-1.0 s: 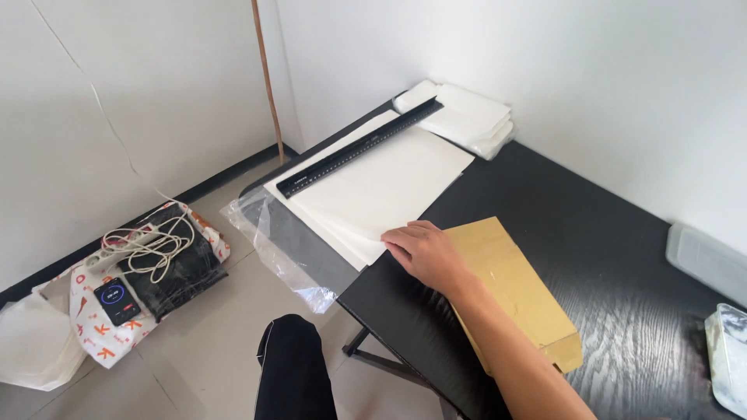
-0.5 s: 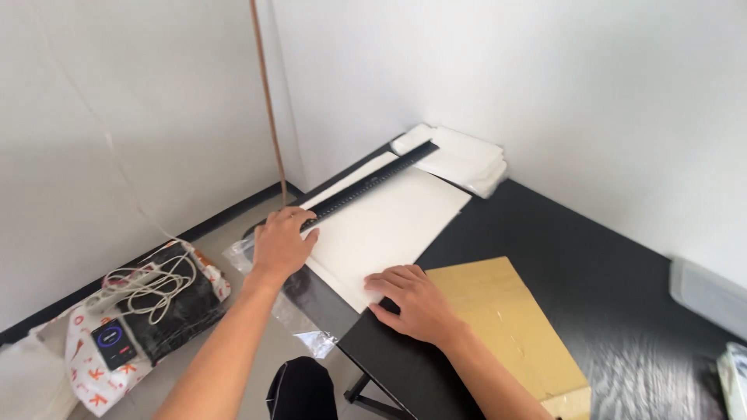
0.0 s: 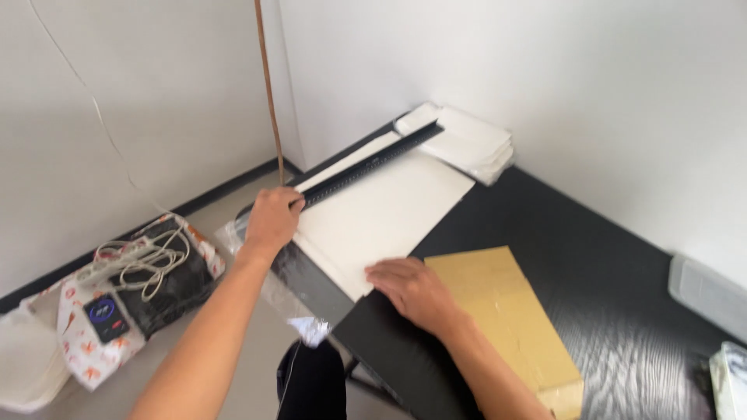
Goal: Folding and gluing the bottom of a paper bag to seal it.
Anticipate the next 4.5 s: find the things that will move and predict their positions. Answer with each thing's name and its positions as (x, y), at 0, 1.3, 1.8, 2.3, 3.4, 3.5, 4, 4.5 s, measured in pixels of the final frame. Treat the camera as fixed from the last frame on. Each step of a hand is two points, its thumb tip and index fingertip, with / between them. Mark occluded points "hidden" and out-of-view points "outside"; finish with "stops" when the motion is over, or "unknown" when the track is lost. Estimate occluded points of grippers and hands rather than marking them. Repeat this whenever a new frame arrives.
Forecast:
thin white paper sheet: (381, 213) (397, 258) (438, 292) (452, 287) (529, 339) (545, 347) (562, 370) (568, 348)
thin white paper sheet: hidden hidden hidden hidden hidden (508, 325) (438, 273) (444, 256)
left hand: (301, 202)/(303, 199) (330, 212)/(333, 197) (449, 320)/(449, 306) (458, 361)/(461, 364) (449, 378)/(456, 390) (423, 356)/(439, 368) (352, 277)/(372, 280) (326, 290)/(364, 286)
right hand: (374, 283)/(367, 281) (437, 353)/(439, 352) (490, 408)/(500, 414) (534, 376)/(558, 351) outside outside outside (546, 394)/(537, 346)

